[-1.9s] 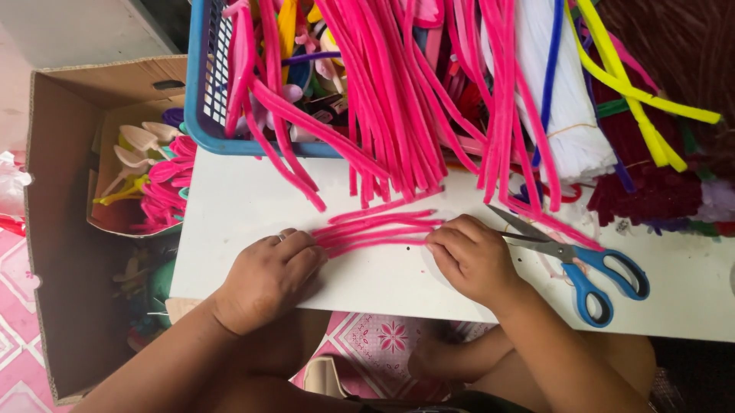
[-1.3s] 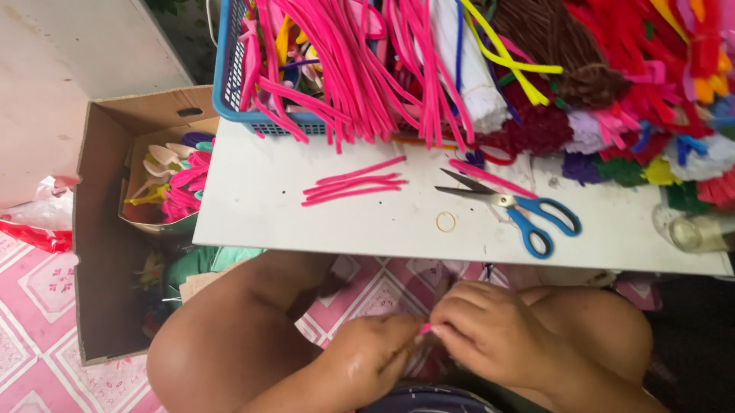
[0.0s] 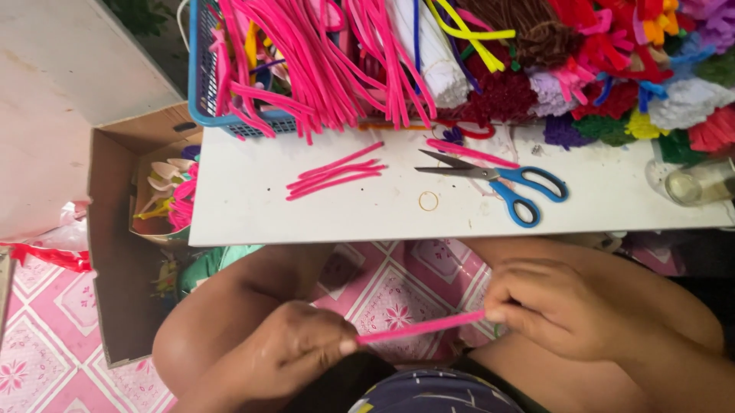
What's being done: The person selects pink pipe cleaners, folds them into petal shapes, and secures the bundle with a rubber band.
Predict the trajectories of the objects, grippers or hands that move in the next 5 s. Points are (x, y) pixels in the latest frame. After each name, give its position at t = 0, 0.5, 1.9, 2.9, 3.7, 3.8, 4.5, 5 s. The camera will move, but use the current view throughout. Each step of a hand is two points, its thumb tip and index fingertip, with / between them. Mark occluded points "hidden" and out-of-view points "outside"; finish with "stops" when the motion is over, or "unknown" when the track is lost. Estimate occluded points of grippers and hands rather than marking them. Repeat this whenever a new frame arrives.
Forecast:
short pink pipe cleaner: (420, 328) (342, 194) stops
bunch of long pink pipe cleaners: (388, 48) (388, 48) (388, 48) (388, 48) (285, 10) (279, 23) (281, 79) (282, 73)
small bundle of bent pink pipe cleaners: (227, 78) (227, 78) outside outside hidden hidden hidden hidden
left hand: (351, 348)/(324, 362) (278, 209)/(281, 189) outside (407, 62)/(401, 24) (305, 13)/outside (303, 29)/(301, 14) (315, 59)/(310, 60) (324, 77)/(311, 80)
right hand: (490, 310)/(498, 317) (385, 181)/(381, 181) (386, 192)/(383, 193) (391, 193)/(379, 186) (383, 195)/(377, 189) (383, 194)/(376, 187) (383, 193)/(376, 188) (405, 154)/(398, 147)

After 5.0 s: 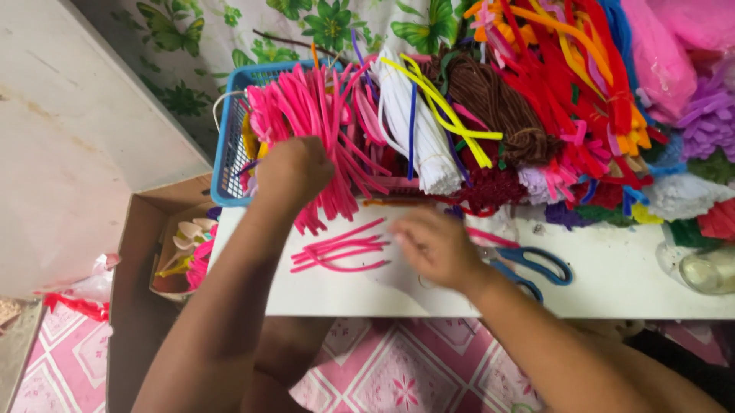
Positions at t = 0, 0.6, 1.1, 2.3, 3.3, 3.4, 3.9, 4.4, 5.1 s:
short pink pipe cleaner: (343, 270) (343, 270) (343, 270) (343, 270) (335, 268) (338, 263) (340, 284) (338, 283) (335, 288)
long pink pipe cleaner: hidden (353, 219) (365, 194) (282, 236) (265, 261) (273, 273) (347, 305) (344, 302) (341, 297)
left hand: (328, 164)/(319, 165) (260, 242)/(268, 239) (247, 249)/(251, 244) (372, 296)/(371, 284) (262, 256)/(269, 249) (267, 266)/(273, 258) (336, 291)/(338, 285) (336, 286)/(337, 286) (339, 287)/(343, 278)
right hand: (397, 238)/(391, 231) (460, 205)/(438, 192) (492, 195)/(479, 180) (376, 295)/(378, 314) (350, 272)/(349, 260) (353, 270)/(353, 266) (355, 303)/(348, 300) (358, 301)/(353, 297) (350, 300)/(343, 297)

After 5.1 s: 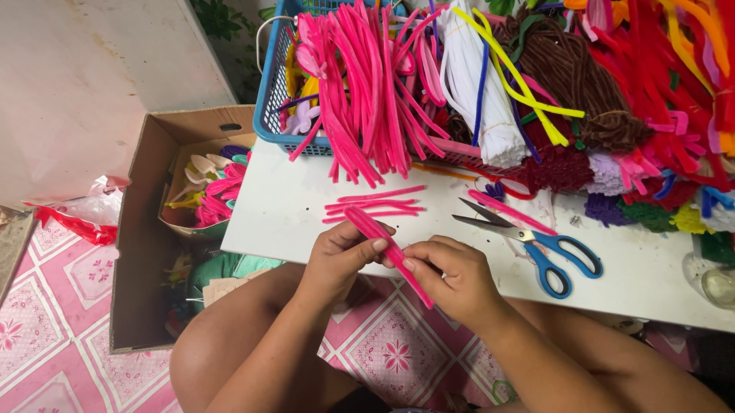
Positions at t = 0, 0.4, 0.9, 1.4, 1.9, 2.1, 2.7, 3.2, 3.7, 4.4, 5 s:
long pink pipe cleaner: (390, 252) (391, 254) (397, 246) (429, 276) (435, 248) (437, 231) (427, 231) (432, 224) (444, 253) (392, 226) (373, 188)
left hand: (387, 243)/(390, 234) (388, 244)/(388, 241) (390, 237)/(387, 231) (429, 271)/(416, 273) (422, 247)/(422, 248) (424, 229)/(425, 231) (437, 211)/(433, 218) (450, 218)/(447, 223) (469, 246)/(461, 275) (405, 223)/(414, 239) (382, 186)/(398, 196)
right hand: (405, 257)/(397, 253) (413, 255)/(404, 254) (415, 263)/(406, 264) (443, 277)/(449, 285) (455, 250)/(450, 253) (450, 235)/(455, 240) (431, 225)/(433, 243) (418, 242)/(414, 256) (462, 226)/(447, 215) (398, 121)/(376, 112) (523, 84)/(510, 99)

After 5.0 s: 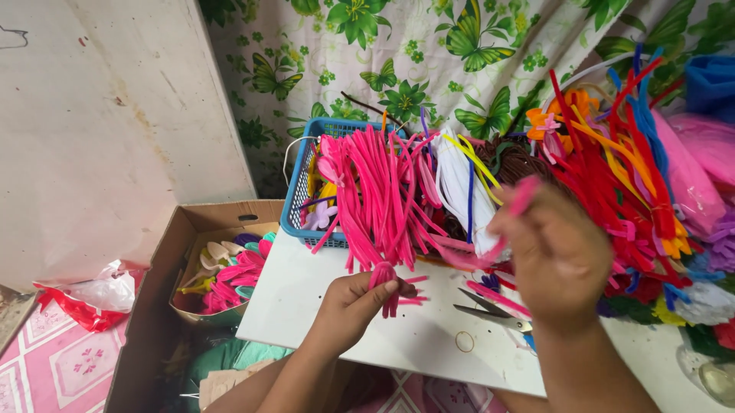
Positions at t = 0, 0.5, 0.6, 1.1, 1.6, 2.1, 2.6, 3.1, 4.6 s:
long pink pipe cleaner: (385, 285) (382, 287) (387, 288) (377, 279) (370, 273) (413, 306) (415, 312) (436, 365) (424, 383)
long pink pipe cleaner: (496, 250) (454, 371) (447, 367) (429, 304) (485, 289) (431, 370) (422, 380) (476, 298) (502, 326)
left hand: (393, 284)/(407, 292) (390, 287)/(404, 280) (392, 293)/(401, 285) (381, 283)/(378, 290) (375, 274)/(363, 286) (405, 306)/(403, 309) (412, 306)/(404, 320) (456, 361)/(433, 377) (440, 366)/(453, 377)
right hand: (502, 214)/(494, 224) (408, 301)/(411, 312) (404, 297)/(407, 304) (416, 309)/(415, 288) (607, 281)/(593, 283) (435, 282)/(413, 270) (426, 289)/(410, 285) (518, 225)/(505, 218) (447, 353)/(468, 354)

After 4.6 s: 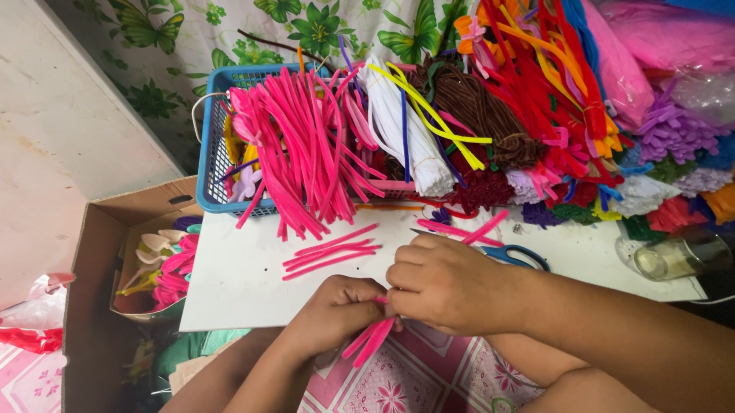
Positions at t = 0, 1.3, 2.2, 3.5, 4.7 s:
long pink pipe cleaner: (373, 334) (380, 329) (391, 291) (391, 270) (377, 276)
long pink pipe cleaner: (442, 262) (406, 306) (358, 254) (392, 250) hidden
left hand: (387, 314)/(402, 322) (398, 308)/(406, 317) (385, 268)/(381, 281) (380, 276)/(371, 287) (381, 288)/(369, 236)
right hand: (387, 303)/(409, 299) (405, 298)/(396, 290) (395, 275)/(396, 275) (399, 282)/(399, 293) (390, 289)/(393, 303)

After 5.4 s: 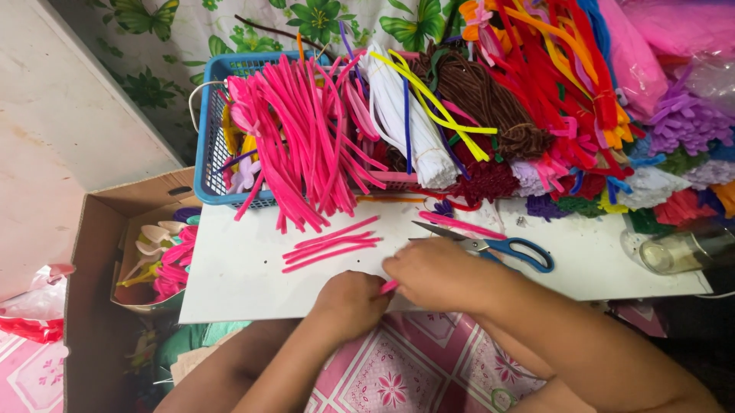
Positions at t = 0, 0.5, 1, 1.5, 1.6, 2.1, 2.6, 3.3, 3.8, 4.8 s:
long pink pipe cleaner: (387, 288) (372, 321) (371, 319) (366, 311) (366, 309) (371, 311) (369, 297) (373, 293) (395, 309) (388, 236)
left hand: (388, 289)/(378, 302) (397, 312)/(408, 323) (402, 303)/(395, 321) (397, 287)/(393, 305) (394, 287)/(395, 303) (396, 290)/(387, 311) (386, 283)/(388, 298) (388, 276)/(384, 297) (403, 308)/(398, 323) (378, 268)/(344, 208)
right hand: (401, 287)/(399, 275) (394, 294)/(381, 282) (390, 300)/(401, 292) (389, 286)/(397, 284) (394, 277)/(390, 273) (386, 294)/(392, 288) (404, 281)/(402, 276) (408, 276)/(391, 273) (398, 290)/(406, 292) (409, 267)/(410, 260)

